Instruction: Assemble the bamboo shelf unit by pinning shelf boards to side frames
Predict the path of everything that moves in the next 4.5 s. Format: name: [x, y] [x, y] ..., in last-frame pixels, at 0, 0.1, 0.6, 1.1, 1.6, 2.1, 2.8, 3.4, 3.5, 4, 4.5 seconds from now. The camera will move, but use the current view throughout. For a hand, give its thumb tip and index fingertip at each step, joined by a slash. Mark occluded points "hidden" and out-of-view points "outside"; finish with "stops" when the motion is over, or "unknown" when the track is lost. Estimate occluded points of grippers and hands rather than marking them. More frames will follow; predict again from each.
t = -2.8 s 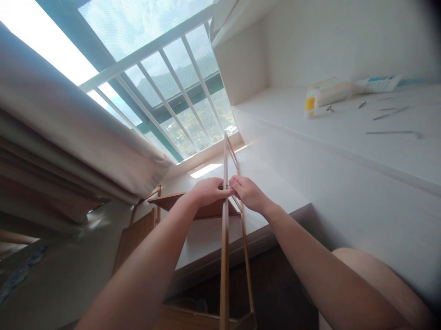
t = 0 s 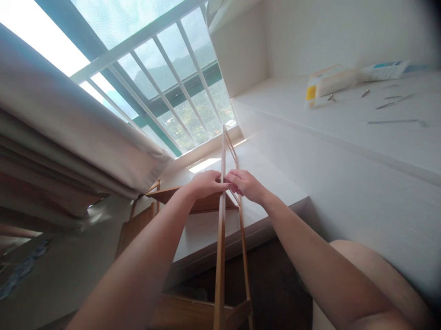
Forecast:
left hand: [232, 186]/[222, 189] [232, 186]/[221, 188] [231, 187]/[221, 188] [233, 188]/[221, 188] [231, 188]/[221, 188] [232, 188]/[221, 188] [232, 188]/[220, 188] [233, 186]/[222, 188] [232, 181]/[222, 188] [210, 171]/[211, 179] outside/[220, 249]
right hand: [226, 176]/[231, 186] [227, 179]/[229, 183] [225, 175]/[229, 185] [227, 179]/[230, 181] [226, 175]/[228, 187] [227, 179]/[229, 183] [228, 177]/[231, 184] [225, 176]/[229, 188] [226, 176]/[230, 188] [225, 177]/[230, 188] [221, 182]/[219, 188]

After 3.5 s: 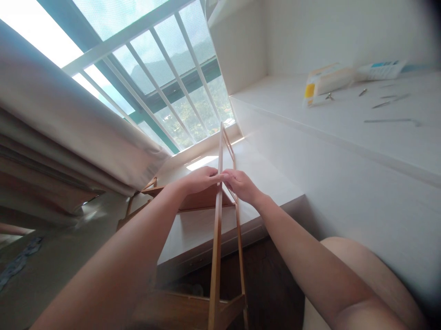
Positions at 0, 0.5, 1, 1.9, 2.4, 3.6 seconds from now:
bamboo side frame with attached shelf boards: [218, 210] [220, 211] [221, 210] [221, 210] [224, 207] [242, 199]
left hand: [229, 178]/[219, 185] [207, 168]/[208, 176] outside/[215, 245] [207, 299]/[227, 280] [218, 279]/[234, 267] [137, 328]/[140, 322]
right hand: [223, 173]/[227, 185] [222, 174]/[226, 186] [217, 180]/[216, 185] [222, 181]/[222, 192] [223, 181]/[223, 182] [213, 213]/[222, 218]

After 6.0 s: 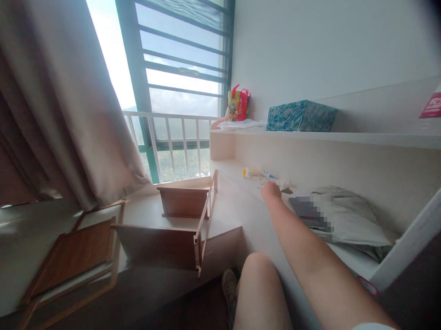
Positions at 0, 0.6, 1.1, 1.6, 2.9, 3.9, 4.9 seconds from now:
bamboo side frame with attached shelf boards: [193, 223] [193, 223] [193, 223] [200, 217] [195, 220] stops
right hand: [268, 189]/[267, 188] [257, 182]/[256, 182] [228, 191]/[228, 192] [222, 190]/[221, 193] stops

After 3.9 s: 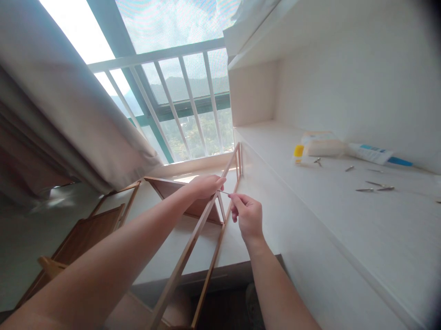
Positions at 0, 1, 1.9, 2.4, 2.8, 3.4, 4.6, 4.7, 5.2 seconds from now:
right hand: [233, 194]/[228, 198] [234, 198]/[228, 195] [234, 196]/[235, 209] [237, 196]/[237, 210] [235, 197]/[232, 205] [234, 198]/[232, 206] [234, 196]/[232, 206] [234, 195]/[232, 210] [237, 196]/[236, 209]

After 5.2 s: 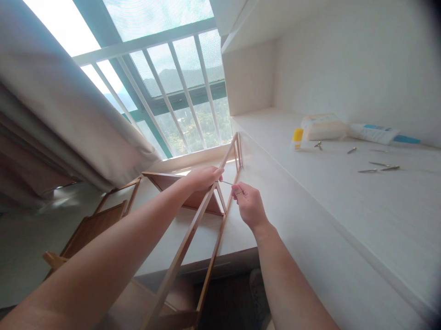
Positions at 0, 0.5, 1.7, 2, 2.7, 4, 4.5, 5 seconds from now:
right hand: [235, 185]/[234, 198] [233, 187]/[231, 195] [233, 183]/[232, 199] [232, 184]/[233, 200] [233, 183]/[231, 191] [234, 188]/[229, 193] [233, 184]/[228, 186] [231, 186]/[226, 187]

